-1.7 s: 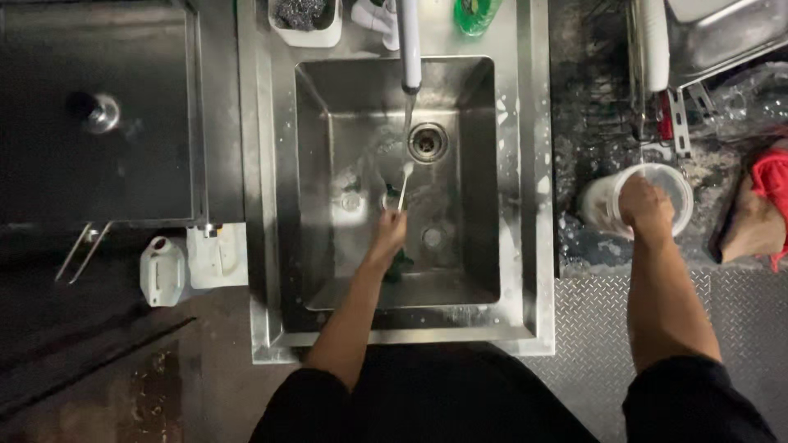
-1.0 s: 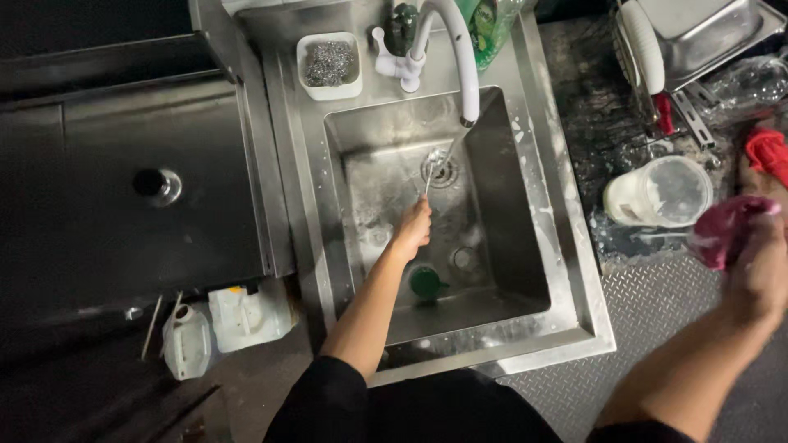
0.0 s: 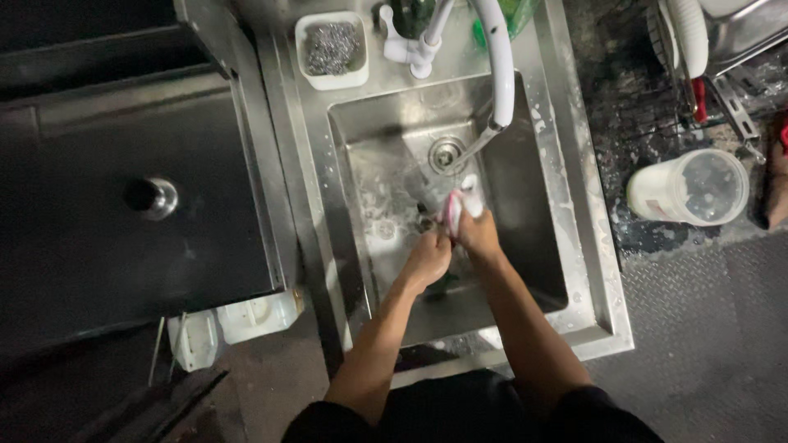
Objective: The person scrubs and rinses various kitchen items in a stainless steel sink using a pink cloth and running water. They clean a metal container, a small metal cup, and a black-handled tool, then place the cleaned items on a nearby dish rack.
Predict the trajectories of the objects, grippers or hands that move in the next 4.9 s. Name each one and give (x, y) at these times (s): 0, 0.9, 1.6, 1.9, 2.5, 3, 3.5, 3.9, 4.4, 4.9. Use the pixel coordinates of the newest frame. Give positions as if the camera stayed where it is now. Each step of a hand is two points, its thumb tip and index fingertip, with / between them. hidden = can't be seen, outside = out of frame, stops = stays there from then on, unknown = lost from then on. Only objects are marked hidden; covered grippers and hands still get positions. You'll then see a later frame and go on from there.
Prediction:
pink scrubbing cloth: (461, 206) (487, 253) (482, 257) (481, 255) (484, 261) (481, 241) (478, 172) (465, 184) (468, 156) (484, 175)
small black metal pitcher with handle: (427, 223) (427, 223) (430, 224) (431, 225) (474, 189) (442, 169) (456, 172) (443, 175) (428, 192) (438, 162)
left hand: (447, 227)/(447, 245) (406, 284)/(405, 290) (427, 223)/(433, 210) (433, 229)/(434, 211) (476, 164)/(485, 179) (463, 183)/(439, 155) (463, 183)/(450, 134) (456, 187)/(473, 128) (464, 171)/(457, 164) (433, 149)/(435, 143)
right hand: (463, 192)/(449, 200) (475, 250)/(483, 257) (475, 245)/(474, 260) (473, 244)/(473, 255) (477, 256)/(476, 265) (512, 223)/(476, 219) (481, 188)/(474, 163) (462, 207)/(453, 183) (462, 189)/(456, 180) (463, 176)/(456, 172)

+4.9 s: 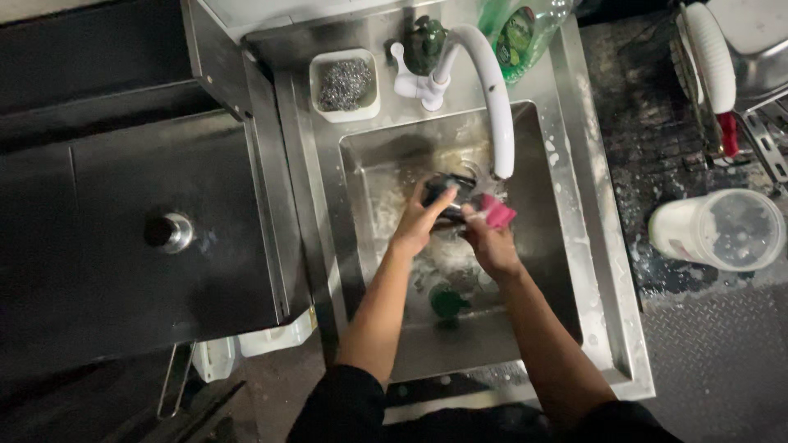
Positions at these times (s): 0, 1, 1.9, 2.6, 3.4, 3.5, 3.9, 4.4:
pink scrubbing cloth: (494, 212) (453, 238) hidden hidden hidden hidden (452, 250) (452, 256)
small black metal pitcher with handle: (447, 197) (447, 208) (435, 219) (433, 212) (437, 214) (433, 215) (427, 213) (439, 224)
left hand: (441, 184)/(445, 176) (446, 187)/(451, 174) (431, 201)/(435, 182) (429, 192)/(431, 175) (437, 198)/(435, 178) (438, 197)/(434, 178) (434, 196)/(436, 174) (443, 199)/(439, 180)
right hand: (472, 212)/(465, 208) (451, 248)/(444, 238) (436, 267)/(425, 251) (434, 253)/(423, 232) (446, 245)/(436, 239) (435, 249)/(427, 235) (439, 254)/(436, 257) (447, 260)/(441, 248)

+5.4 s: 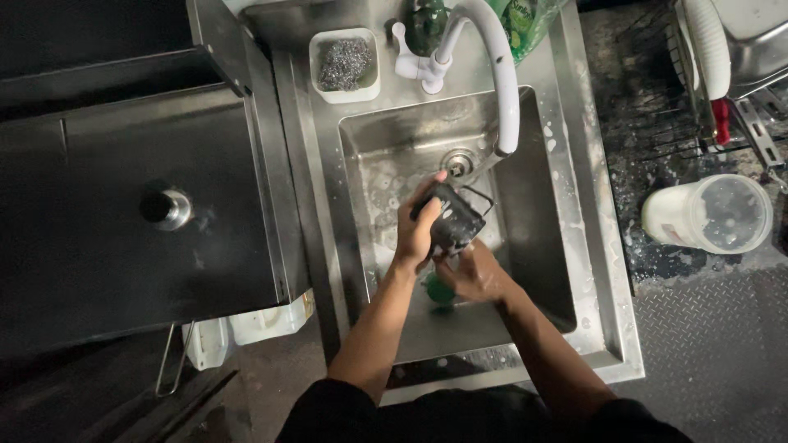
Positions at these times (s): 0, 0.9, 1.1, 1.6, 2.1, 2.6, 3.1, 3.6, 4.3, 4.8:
pink scrubbing cloth: hidden hidden (459, 263) (479, 253) (751, 184) (738, 223) stops
small black metal pitcher with handle: (449, 219) (463, 215) (454, 227) (445, 229) (508, 229) (532, 177) (468, 166) (475, 182) (482, 174) (464, 199)
left hand: (441, 201)/(445, 178) (453, 200)/(457, 178) (447, 209)/(456, 187) (427, 205)/(433, 197) (483, 203)/(498, 222) (501, 176)/(524, 186) (450, 155)/(471, 163) (455, 162)/(481, 165) (495, 170)/(492, 156) (442, 182)/(472, 185)
right hand: (441, 262)/(438, 239) (454, 254)/(451, 243) (447, 275)/(440, 260) (464, 265)/(459, 266) (740, 190)/(764, 190) (517, 198)/(528, 182) (451, 193)/(466, 189) (463, 190)/(472, 195) (510, 170)/(489, 170) (518, 173)/(499, 178)

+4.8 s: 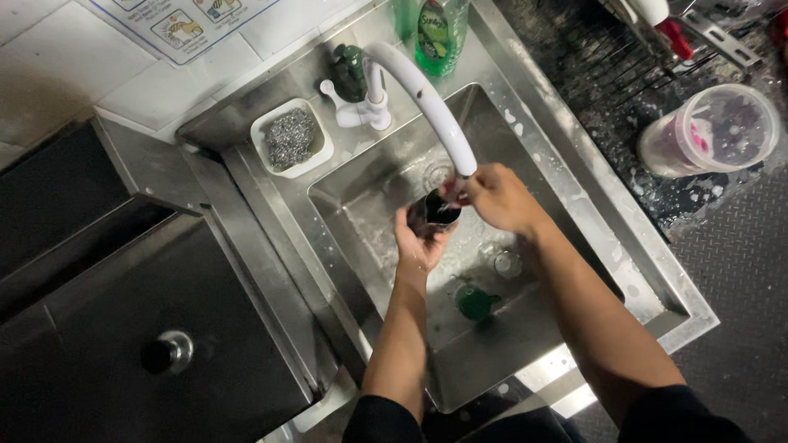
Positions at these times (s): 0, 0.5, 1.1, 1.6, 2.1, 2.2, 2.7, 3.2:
small black metal pitcher with handle: (435, 212) (430, 208) (427, 208) (458, 206) (453, 215) (456, 210) (450, 204) (449, 215)
left hand: (408, 205)/(437, 196) (413, 192)/(435, 190) (400, 189)/(420, 199) (414, 204)/(425, 200) (405, 210)/(419, 203) (406, 211)/(418, 203) (427, 182)/(440, 178) (469, 226)/(440, 190)
right hand: (464, 176)/(451, 186) (416, 218)/(428, 213) (418, 205)/(438, 216) (460, 195)/(452, 189) (443, 239)/(451, 191) (446, 241)/(450, 195) (455, 176)/(436, 190) (448, 238)/(452, 190)

